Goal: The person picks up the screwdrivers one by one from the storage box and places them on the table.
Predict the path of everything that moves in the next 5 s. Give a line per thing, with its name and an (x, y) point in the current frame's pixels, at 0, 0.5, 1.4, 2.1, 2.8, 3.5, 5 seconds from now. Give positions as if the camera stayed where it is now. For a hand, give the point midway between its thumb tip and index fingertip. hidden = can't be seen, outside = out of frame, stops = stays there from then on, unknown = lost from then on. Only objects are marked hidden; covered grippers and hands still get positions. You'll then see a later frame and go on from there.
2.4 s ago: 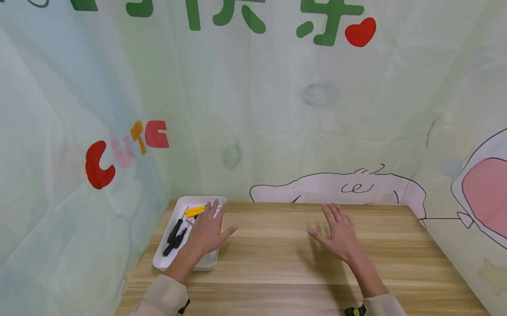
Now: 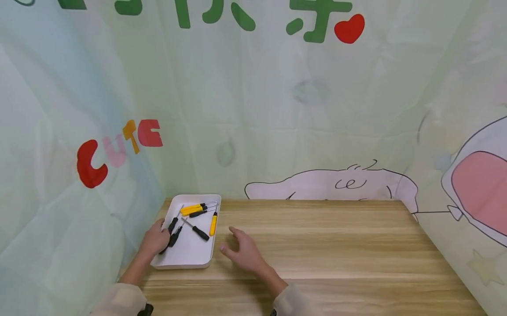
white plastic tray: (189, 231) (188, 231) (197, 230) (225, 233) (253, 237) (271, 244) (272, 244)
long black screwdriver: (198, 231) (198, 231) (207, 229) (234, 233) (260, 237) (277, 243) (277, 244)
short black screwdriver: hidden hidden (183, 236) (221, 236) (254, 238) (272, 245) (272, 245)
left hand: (156, 223) (154, 225) (161, 225) (189, 227) (217, 231) (234, 237) (236, 236)
right hand: (216, 234) (204, 243) (215, 242) (245, 246) (271, 252) (289, 261) (290, 259)

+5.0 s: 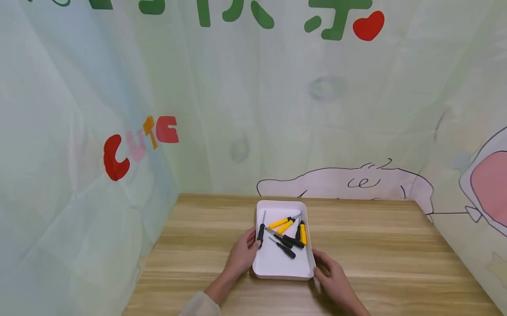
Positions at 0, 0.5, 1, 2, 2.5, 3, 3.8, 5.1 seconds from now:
left hand: (249, 231) (250, 233) (249, 233) (247, 216) stops
right hand: (301, 255) (302, 256) (302, 256) (301, 237) (286, 232) (280, 235) (279, 239) (283, 234)

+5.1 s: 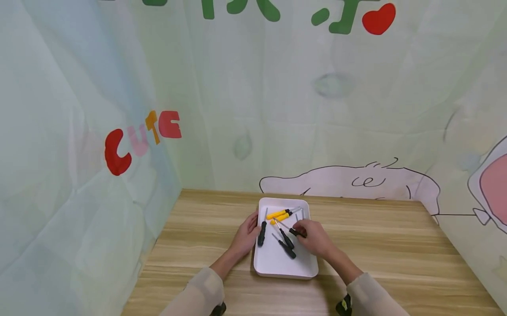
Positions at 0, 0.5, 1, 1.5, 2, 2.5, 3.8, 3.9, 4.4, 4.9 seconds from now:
long black screwdriver: (293, 231) (294, 227) (299, 222) (304, 222) (309, 223) (314, 225) (320, 231) (320, 232) (320, 236) (319, 239)
right hand: (284, 232) (286, 227) (290, 224) (294, 222) (299, 222) (303, 222) (309, 228) (310, 229) (310, 233) (309, 235)

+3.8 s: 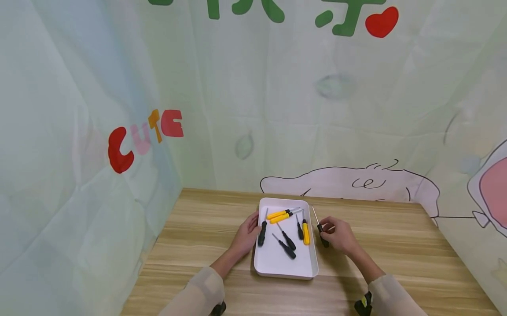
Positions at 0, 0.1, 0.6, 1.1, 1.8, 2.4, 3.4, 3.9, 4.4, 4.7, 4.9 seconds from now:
long black screwdriver: (321, 231) (321, 232) (320, 236) (319, 239) (321, 239) (319, 240) (324, 244) stops
right hand: (310, 228) (310, 229) (310, 233) (309, 235) (309, 235) (310, 233) (299, 220) (294, 222) (288, 224) (285, 226) (282, 228)

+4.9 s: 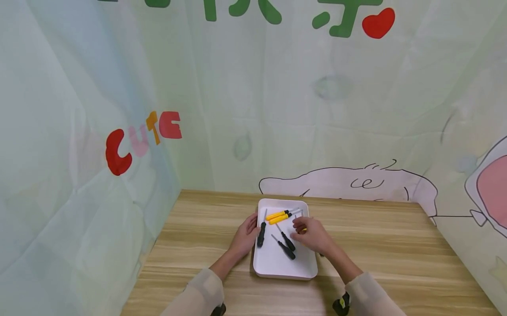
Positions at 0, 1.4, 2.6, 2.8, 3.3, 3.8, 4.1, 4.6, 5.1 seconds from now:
short black screwdriver: (288, 241) (286, 237) (286, 236) (286, 235) (288, 231) (291, 230) (295, 229) (299, 228) (302, 227)

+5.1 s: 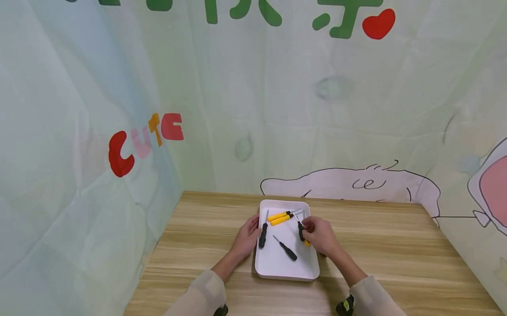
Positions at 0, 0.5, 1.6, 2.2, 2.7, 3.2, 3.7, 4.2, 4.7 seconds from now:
short black screwdriver: (303, 227) (306, 226) (315, 225) (319, 226) (324, 229) (327, 234) (327, 236) (327, 237) (327, 241)
right hand: (292, 227) (295, 225) (304, 223) (308, 224) (312, 228) (317, 233) stops

